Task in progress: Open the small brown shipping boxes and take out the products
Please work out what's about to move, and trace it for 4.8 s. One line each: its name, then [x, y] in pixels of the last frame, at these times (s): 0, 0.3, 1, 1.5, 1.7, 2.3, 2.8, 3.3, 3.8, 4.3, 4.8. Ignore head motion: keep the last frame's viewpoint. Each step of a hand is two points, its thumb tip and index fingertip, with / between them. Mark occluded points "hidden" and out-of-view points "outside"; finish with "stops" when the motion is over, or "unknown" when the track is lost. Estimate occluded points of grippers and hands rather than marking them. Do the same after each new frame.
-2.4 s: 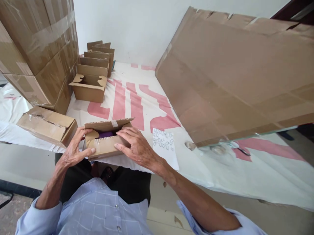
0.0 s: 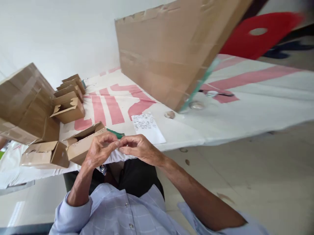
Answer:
crumpled ball of tape: [170, 115] [170, 115] [170, 115] [176, 106] [190, 110] [167, 146] [139, 169] [126, 184] [118, 188] [120, 187] [123, 189]
strip of clear tape: [118, 143] [129, 139] [189, 133] [202, 140] [211, 140] [175, 151] hidden hidden hidden hidden hidden
left hand: [123, 141]/[118, 146] [132, 137]/[128, 142] [195, 116]/[183, 115] [183, 108]/[183, 105] [201, 110]/[193, 106] [169, 145]/[172, 142] [134, 183]/[139, 162] [122, 210]/[125, 184] [122, 216]/[123, 189] [124, 223]/[124, 184] [127, 217]/[127, 184]
right hand: [116, 150]/[117, 150] [129, 141]/[129, 146] [202, 130]/[189, 137] [218, 142]/[199, 147] [227, 142]/[207, 146] [199, 158]/[181, 158] [160, 176]/[152, 175] [144, 193]/[137, 190] [134, 212]/[128, 206] [135, 197]/[130, 194] [128, 199]/[126, 190]

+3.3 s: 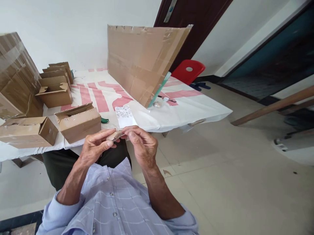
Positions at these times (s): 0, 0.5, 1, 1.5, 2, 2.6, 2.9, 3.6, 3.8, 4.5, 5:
crumpled ball of tape: [115, 136] [110, 138] [110, 138] [112, 140] [107, 139] [110, 140] [108, 141] [104, 145] [106, 152] [108, 157] [108, 154]
left hand: [114, 143]/[116, 130] [115, 145]/[114, 135] [115, 151]/[116, 130] [117, 149]/[118, 128] [118, 148]/[112, 133] [117, 151]/[113, 135] [115, 150]/[115, 135] [108, 154]/[106, 141] [108, 161]/[108, 138] [110, 168]/[111, 150] [110, 165]/[112, 149]
right hand: [129, 131]/[123, 136] [124, 138]/[118, 143] [123, 135]/[118, 140] [118, 137]/[115, 140] [122, 138]/[117, 142] [121, 139]/[115, 142] [118, 140]/[112, 142] [115, 142]/[109, 145] [114, 142]/[107, 143] [113, 149]/[107, 152] [118, 148]/[109, 150]

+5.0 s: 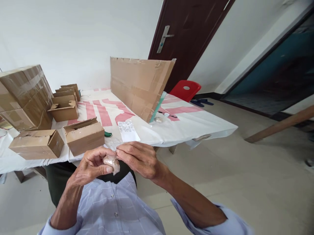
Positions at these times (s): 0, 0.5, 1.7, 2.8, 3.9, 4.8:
crumpled ball of tape: [112, 163] [112, 163] [101, 145] [101, 137] [110, 144] [112, 146]
left hand: [113, 171]/[115, 157] [113, 169]/[115, 157] [104, 147]/[103, 137] [106, 136]/[102, 132] [107, 146]/[116, 143] [111, 146]/[115, 143]
right hand: [121, 157]/[112, 157] [123, 155]/[114, 155] [106, 144]/[106, 150] [103, 141]/[101, 145] [108, 146]/[106, 145] [112, 142]/[109, 147]

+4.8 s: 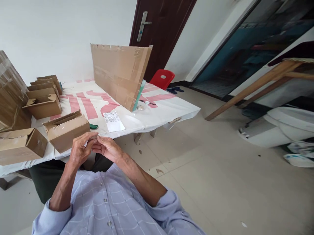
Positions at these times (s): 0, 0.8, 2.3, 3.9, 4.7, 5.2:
small brown shipping box: [67, 131] [67, 131] [67, 131] [59, 126] [69, 135] [61, 138]
purple tissue pack: hidden hidden [71, 135] [70, 136] [69, 128] [63, 119]
crumpled ball of tape: [94, 139] [129, 111] [125, 119] stops
left hand: [95, 139]/[99, 135] [53, 128]/[42, 121] [67, 139]/[56, 123] [57, 153]/[47, 128] [70, 146]/[55, 126] [45, 136]/[41, 131]
right hand: [96, 135]/[93, 140] [125, 112]/[125, 111] [83, 138]/[85, 141] [71, 133]/[75, 136] [72, 123]/[73, 123] [63, 108]/[65, 111]

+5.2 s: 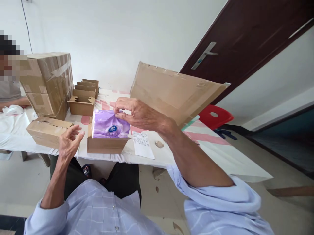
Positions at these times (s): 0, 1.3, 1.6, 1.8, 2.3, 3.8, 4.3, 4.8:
purple tissue pack: [111, 125] [114, 139] [112, 136] [110, 134] [105, 131] [108, 124] [124, 107] [115, 94]
right hand: [117, 115]/[119, 119] [123, 141]/[120, 129] [121, 138]/[120, 124] [128, 138]/[134, 127] [115, 133]/[117, 127] [120, 122]/[112, 118] [147, 113]/[142, 88] unknown

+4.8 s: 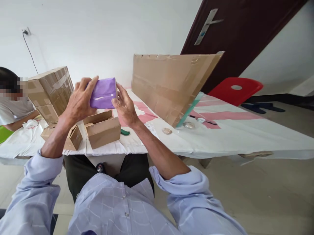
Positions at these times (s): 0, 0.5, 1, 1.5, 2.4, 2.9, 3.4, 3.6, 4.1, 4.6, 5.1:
small brown shipping box: [103, 130] [105, 131] [104, 134] [96, 121] [87, 114] [88, 110] [89, 106] stops
small brown shipping box: [66, 137] [66, 137] [66, 137] [66, 137] [66, 137] [66, 137] [66, 137] [66, 135] [96, 135] [100, 135] [101, 136]
purple tissue pack: [103, 93] [84, 106] [91, 116] hidden hidden hidden hidden hidden hidden hidden hidden
green utility knife: [125, 133] [125, 133] [125, 133] [125, 133] [119, 129] [119, 128] [121, 129] [121, 129] [121, 130] [122, 130] hidden
open empty brown box: [79, 108] [79, 108] [79, 108] [79, 108] [88, 95] [88, 94] stops
left hand: [104, 108]/[98, 79] [81, 115]/[81, 100] [87, 120]/[89, 112] [92, 121]/[92, 122] [95, 120]/[95, 124] unknown

